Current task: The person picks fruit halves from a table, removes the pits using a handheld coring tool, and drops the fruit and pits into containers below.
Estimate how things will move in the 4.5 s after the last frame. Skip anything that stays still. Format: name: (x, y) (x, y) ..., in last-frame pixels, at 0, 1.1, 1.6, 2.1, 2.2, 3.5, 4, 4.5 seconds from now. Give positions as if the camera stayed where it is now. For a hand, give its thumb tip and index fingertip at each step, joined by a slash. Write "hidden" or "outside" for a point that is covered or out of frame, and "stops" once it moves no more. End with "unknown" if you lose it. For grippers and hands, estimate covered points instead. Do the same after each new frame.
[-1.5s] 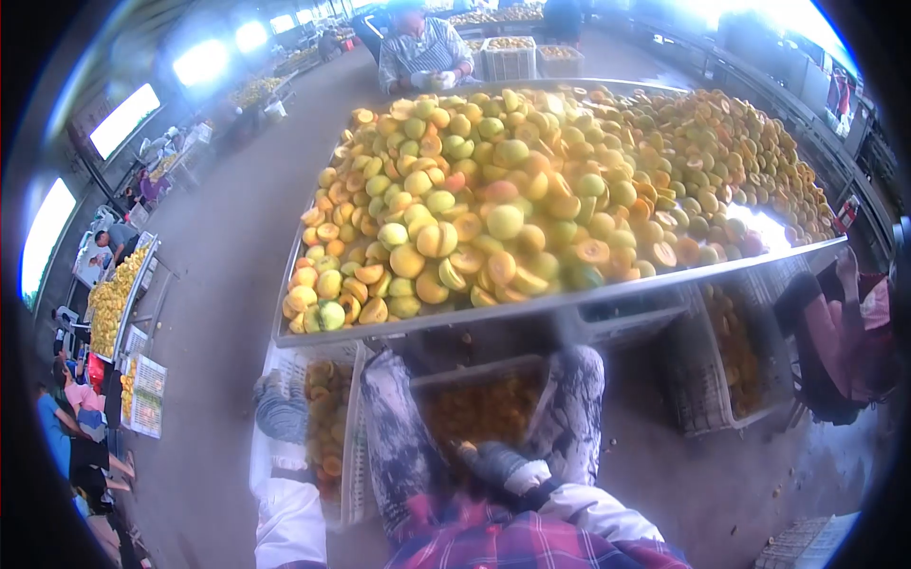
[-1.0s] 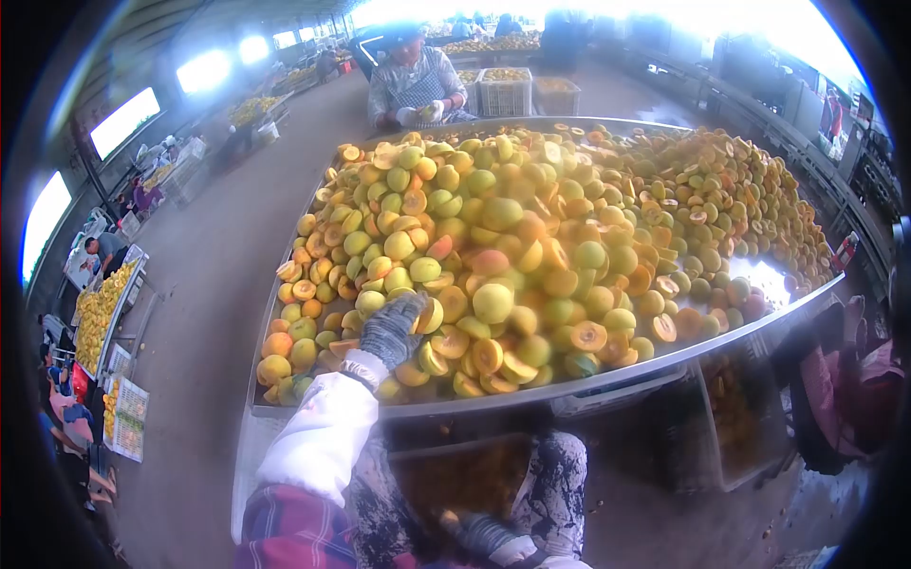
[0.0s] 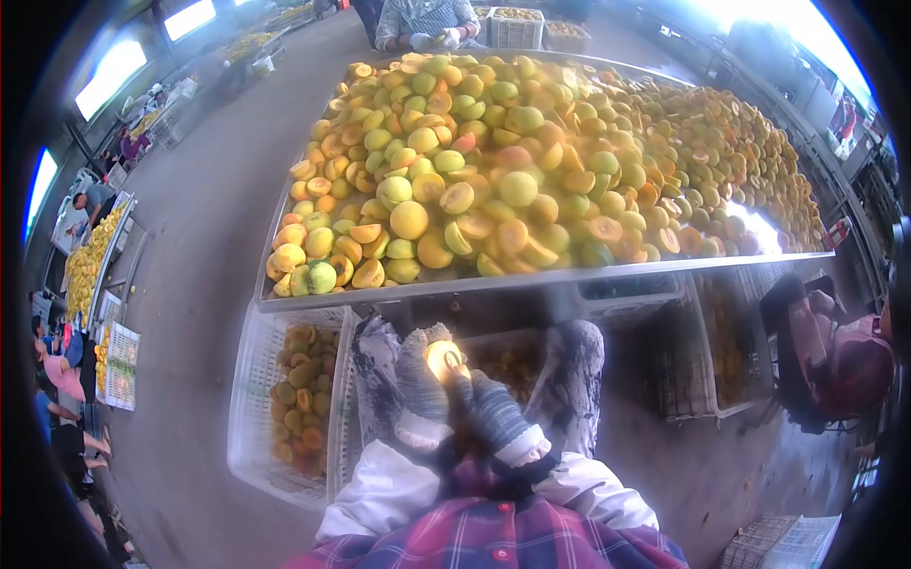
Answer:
metal loop coring tool: (454, 364) (462, 373) hidden hidden hidden hidden hidden (463, 342)
yellow peach half: (443, 358) (462, 358) (469, 378) (447, 378) (444, 379) hidden hidden hidden
large yellow-orange peach half: (408, 219) (408, 219) (408, 219) (408, 219) (408, 219) (416, 219) (417, 323) (456, 348)
left hand: (424, 337)/(421, 331) (459, 331)/(455, 325) (459, 331)/(472, 354) (412, 330)/(460, 355) (406, 334)/(453, 358) (421, 234)/(422, 195) (377, 291)/(418, 294) (436, 335)/(445, 322)
right hand: (456, 389)/(454, 372) (457, 399)/(456, 370) (469, 426)/(464, 408) (457, 424)/(452, 398) (453, 420)/(444, 405) (473, 398)/(479, 393) (467, 378)/(458, 359) (463, 362)/(455, 330)

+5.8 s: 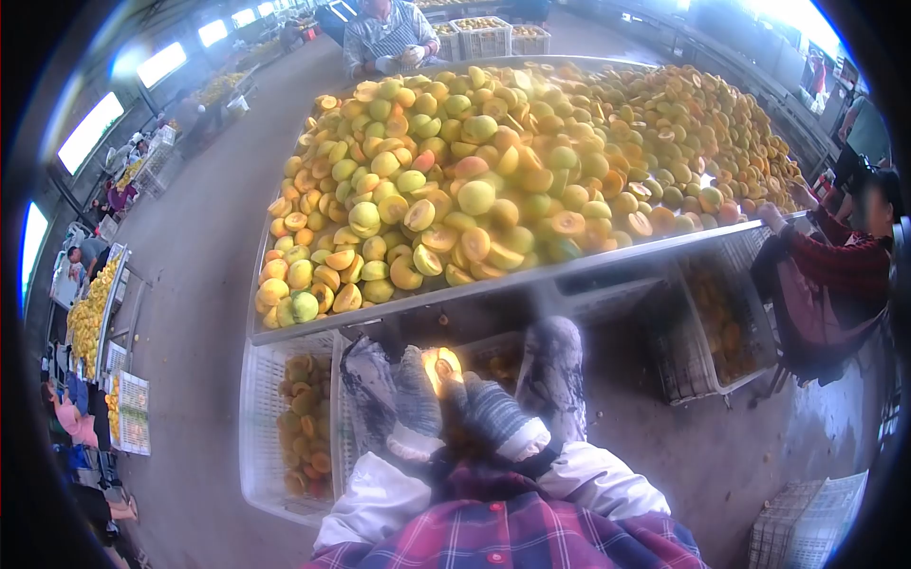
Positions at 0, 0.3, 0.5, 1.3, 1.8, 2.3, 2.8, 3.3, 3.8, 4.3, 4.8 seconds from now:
metal loop coring tool: (446, 371) (455, 385) (451, 397) (460, 385) (450, 378) (445, 400) (439, 419) (435, 437) (473, 353) (468, 327) (450, 381)
large yellow-orange peach half: (440, 368) (448, 384) (441, 391) (459, 377) (459, 365) (453, 349) (414, 363) hidden hidden hidden hidden
yellow-green peach half: (427, 260) (427, 260) (427, 260) (427, 260) (427, 260) (427, 260) (427, 260) (427, 260) (421, 277) (436, 369) (438, 374)
left hand: (437, 360)/(428, 353) (453, 375)/(450, 366) (456, 381)/(458, 382) (459, 355)/(464, 352) (447, 341)/(456, 340) (455, 334)/(467, 340) (394, 339)/(419, 339) (359, 289)/(337, 266) (435, 286)/(414, 244) (410, 351)/(431, 345) (424, 359)/(440, 352)
right hand: (450, 404)/(449, 366) (455, 398)/(455, 397) (455, 407)/(456, 400) (455, 408)/(450, 403) (448, 402)/(445, 398) (448, 389)/(438, 392) (444, 418)/(435, 403) (438, 440)/(438, 447) (459, 366)/(453, 360) (458, 354)/(461, 338) (454, 410)/(450, 381)

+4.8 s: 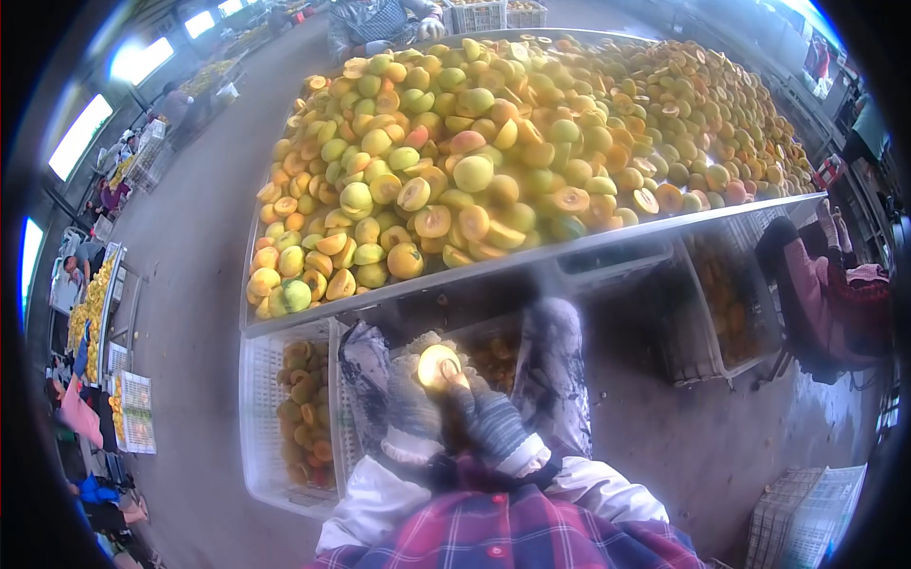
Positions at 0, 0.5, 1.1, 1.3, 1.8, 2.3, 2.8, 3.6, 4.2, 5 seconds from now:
metal loop coring tool: (450, 371) (453, 373) (447, 367) (445, 365) (441, 417) (447, 393) (445, 356) (449, 363) (451, 364) (448, 355)
yellow-green peach half: (437, 366) (444, 363) (454, 359) (447, 355) hidden hidden hidden hidden hidden hidden
yellow peach half: (404, 260) (404, 260) (404, 260) (404, 260) (404, 260) (390, 246) (409, 347) (447, 355) (449, 353) (460, 345)
left hand: (421, 351)/(438, 342) (407, 339)/(439, 340) (431, 306)/(464, 331) (408, 302)/(454, 323) (287, 332)/(267, 328) (388, 245)/(386, 237) (397, 331)/(403, 316) (427, 343)/(415, 332) (446, 329)/(443, 323) (447, 320)/(455, 318)
right hand: (455, 401)/(450, 371) (458, 411)/(454, 373) (454, 403)/(448, 402) (450, 380)/(442, 394) (443, 417)/(436, 431) (452, 393)/(444, 400) (454, 389)/(442, 358) (454, 380)/(450, 369) (450, 393)/(446, 367) (452, 368)/(439, 382)

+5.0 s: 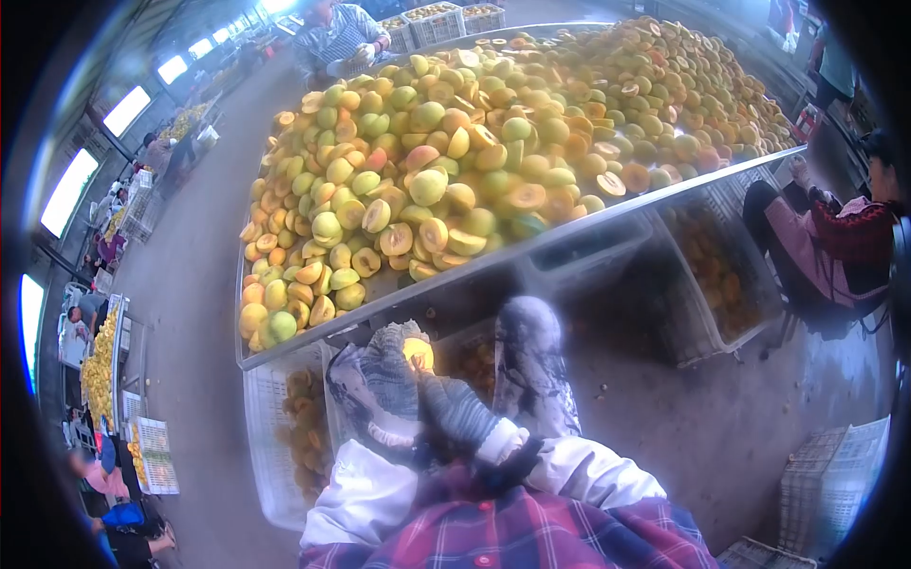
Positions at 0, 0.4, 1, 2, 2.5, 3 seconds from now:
metal loop coring tool: (420, 366) (421, 377) (467, 304) (482, 314) (480, 320) (477, 331)
yellow peach half: (417, 354) (418, 366) (366, 343) (316, 351) (212, 342) (224, 332)
left hand: (401, 331)/(410, 329) (397, 343)/(413, 342) (328, 326)/(361, 319) (292, 338)/(320, 328) (228, 332)/(213, 329) (246, 322)/(220, 310)
right hand: (422, 377)/(416, 392) (428, 381)/(422, 387) (471, 306)/(482, 319) (475, 326)/(476, 308) (478, 333)/(480, 322) (467, 344)/(474, 324)

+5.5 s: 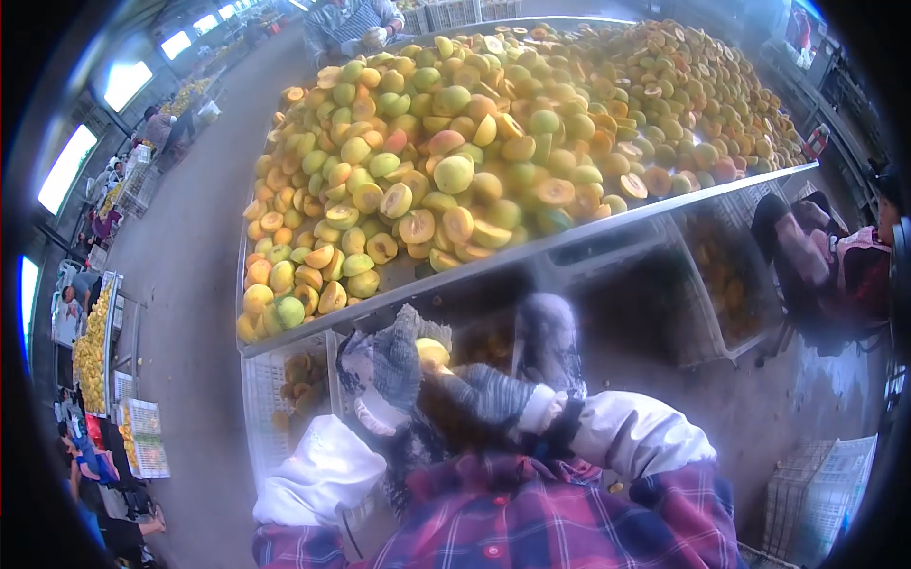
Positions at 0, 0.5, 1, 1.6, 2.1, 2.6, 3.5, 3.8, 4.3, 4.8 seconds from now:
metal loop coring tool: (440, 370) (421, 378) (443, 425) (446, 394) (430, 354) (424, 360) (441, 383) (438, 400) (441, 409) (443, 382)
yellow peach half: (382, 248) (382, 248) (382, 248) (393, 239) (400, 338) (404, 361) (444, 370) (434, 382) hidden hidden
left hand: (410, 331)/(397, 318) (383, 313)/(427, 332) (278, 410)/(263, 409) (396, 236)/(383, 216) (398, 322)/(401, 312) (385, 349)/(368, 344) (422, 324)/(458, 345) (389, 340)/(426, 340) (320, 292)/(301, 267) (352, 247)/(347, 233)
right hand: (441, 387)/(431, 394) (430, 417)/(406, 391) (439, 430)/(445, 440) (449, 395)/(442, 393) (433, 383)/(423, 357) (434, 378)/(416, 376) (450, 399)/(431, 388) (453, 384)/(428, 392) (442, 418)/(441, 422) (446, 388)/(444, 388)

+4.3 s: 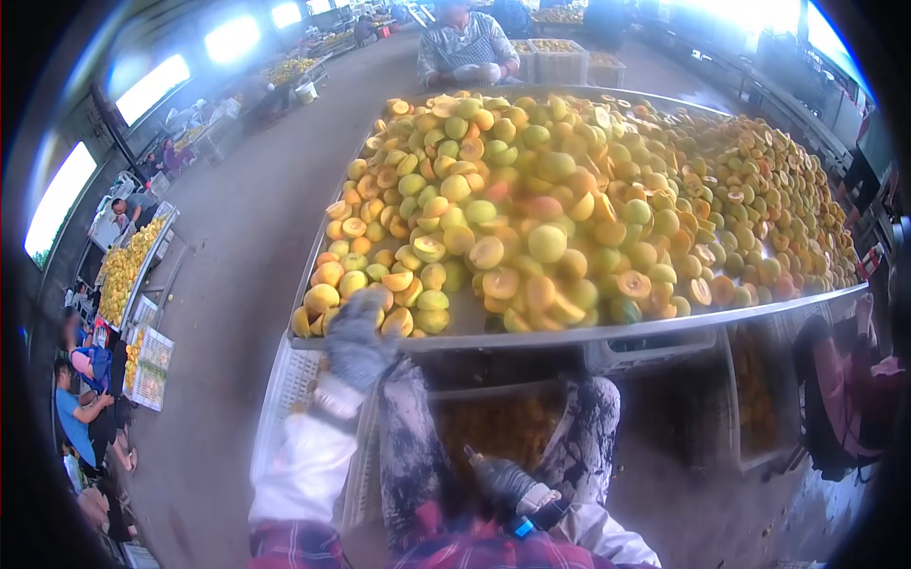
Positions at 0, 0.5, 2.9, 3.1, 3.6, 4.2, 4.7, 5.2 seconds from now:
metal loop coring tool: (471, 455) (484, 433) (474, 448) (468, 454) (465, 457) (462, 460) (481, 446) (486, 408)
yellow-green peach half: (433, 300) (434, 294) (482, 441) (475, 442) (485, 450) hidden hidden hidden
yellow-green peach half: (431, 320) (431, 320) (431, 320) (431, 320) (431, 320) (431, 320) (443, 347) (457, 380)
left hand: (399, 320)/(387, 291) (437, 285)/(433, 269) (481, 400)/(494, 417) (463, 388)/(488, 421) (482, 392)/(496, 419) (357, 363)/(343, 344) (460, 314)/(442, 296) (426, 360)/(436, 348)
right hand: (470, 464)/(466, 467) (487, 440)/(482, 439) (502, 451)/(474, 447) (466, 485)/(460, 456) (474, 477)/(463, 460) (465, 461)/(458, 460) (481, 451)/(477, 444) (491, 434)/(485, 411)

